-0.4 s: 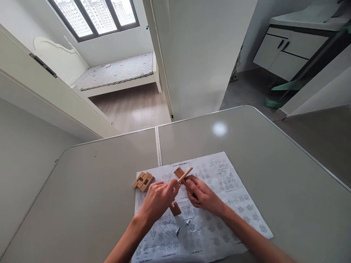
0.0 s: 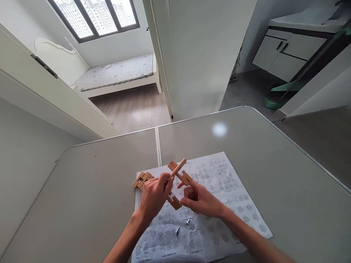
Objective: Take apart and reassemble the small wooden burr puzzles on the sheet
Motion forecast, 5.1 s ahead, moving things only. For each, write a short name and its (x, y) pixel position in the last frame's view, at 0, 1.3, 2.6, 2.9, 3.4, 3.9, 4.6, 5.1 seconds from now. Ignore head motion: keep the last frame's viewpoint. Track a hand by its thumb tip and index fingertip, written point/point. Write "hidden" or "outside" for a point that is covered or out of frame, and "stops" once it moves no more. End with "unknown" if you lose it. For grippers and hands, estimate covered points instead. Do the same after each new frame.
dark flat-slat wooden cross puzzle: (176, 180) (176, 181) (179, 183) (181, 184) (181, 190) (183, 190) (209, 157) (210, 157)
left hand: (171, 179)/(170, 183) (165, 179)/(167, 181) (169, 181)/(175, 181) (174, 212)/(179, 171) (187, 217)/(185, 178) (183, 198)/(186, 179) (173, 182)/(175, 182) (172, 184)/(174, 184)
right hand: (179, 200)/(178, 190) (192, 182)/(188, 194) (189, 187)/(182, 191) (192, 188)/(184, 192) (188, 194)/(181, 201) (189, 198)/(185, 207) (208, 162)/(208, 168) (210, 162)/(206, 162)

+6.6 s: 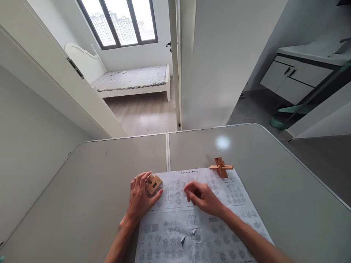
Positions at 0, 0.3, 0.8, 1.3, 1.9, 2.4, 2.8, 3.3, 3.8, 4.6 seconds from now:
light wooden block burr puzzle: (153, 183) (153, 185) (153, 184) (170, 182) (196, 183) (194, 184) (195, 182) (191, 177) (194, 182) (199, 188)
left hand: (159, 188)/(153, 174) (158, 187)/(151, 174) (157, 187)/(149, 175) (175, 186)/(166, 173) (199, 189)/(197, 173) (186, 176)/(188, 174) (175, 168)/(179, 168) (175, 169)/(179, 165) (177, 170)/(179, 165) (179, 170)/(180, 166)
right hand: (186, 191)/(186, 195) (186, 192)/(186, 196) (186, 194)/(185, 197) (187, 190)/(184, 178) (198, 173)/(191, 174) (196, 174)/(189, 176) (195, 178)/(190, 176) (194, 182)/(189, 173) (200, 173)/(194, 175) (198, 178)/(192, 181)

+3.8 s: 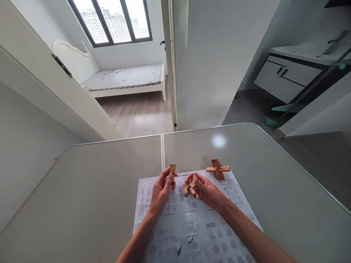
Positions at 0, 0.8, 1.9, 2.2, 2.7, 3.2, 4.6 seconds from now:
light wooden block burr puzzle: (190, 187) (195, 194) (191, 183) (188, 182) (184, 183) (185, 186) (185, 187)
left hand: (171, 175)/(175, 169) (174, 176)/(176, 170) (179, 181)/(175, 166) (184, 187)/(178, 167) (187, 192)/(182, 170) (188, 192)/(186, 176) (192, 200)/(186, 180)
right hand: (195, 179)/(189, 180) (194, 183)/(188, 186) (195, 177)/(187, 177) (194, 180)/(189, 181) (190, 182)/(193, 188) (191, 182)/(196, 189) (190, 181)/(188, 186)

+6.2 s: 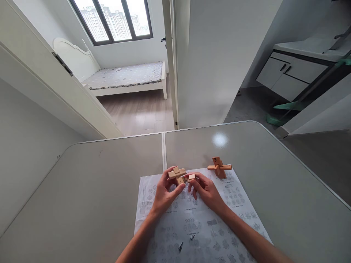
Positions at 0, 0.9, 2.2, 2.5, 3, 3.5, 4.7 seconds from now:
light wooden block burr puzzle: (178, 176) (183, 180) (184, 182) (184, 183) (184, 184) (184, 187) (200, 167)
left hand: (184, 184)/(177, 168) (188, 190)/(182, 171) (189, 194)/(185, 173) (188, 195)/(186, 174) (189, 197)/(187, 175) (189, 199)/(189, 177) (186, 189)/(186, 175)
right hand: (192, 178)/(187, 179) (191, 183)/(190, 180) (191, 182)/(189, 182) (191, 184)/(190, 185) (191, 183)/(190, 191) (192, 184)/(194, 193) (201, 170)/(200, 173)

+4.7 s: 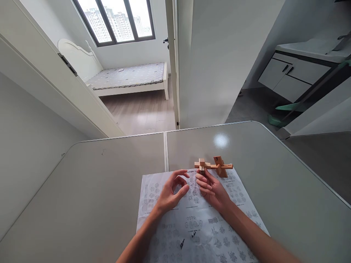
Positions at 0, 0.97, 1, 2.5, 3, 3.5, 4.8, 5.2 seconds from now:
left hand: (188, 186)/(188, 173) (189, 187)/(189, 174) (189, 187)/(189, 174) (190, 186)/(191, 180) stops
right hand: (203, 169)/(201, 171) (204, 169)/(202, 173) (204, 169)/(202, 173) (192, 180)/(192, 187) stops

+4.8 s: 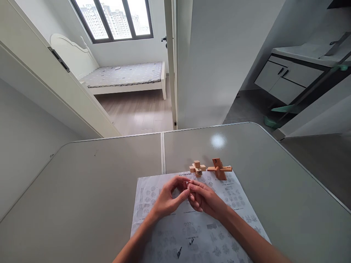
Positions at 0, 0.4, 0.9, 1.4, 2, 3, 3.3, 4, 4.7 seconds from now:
right hand: (189, 185)/(188, 190) (190, 185)/(189, 190) (189, 185)/(188, 190) (189, 185)/(189, 190) (189, 185)/(188, 190) (189, 185)/(188, 190) (190, 185)/(189, 191) (190, 185)/(189, 191) (208, 176)/(216, 190)

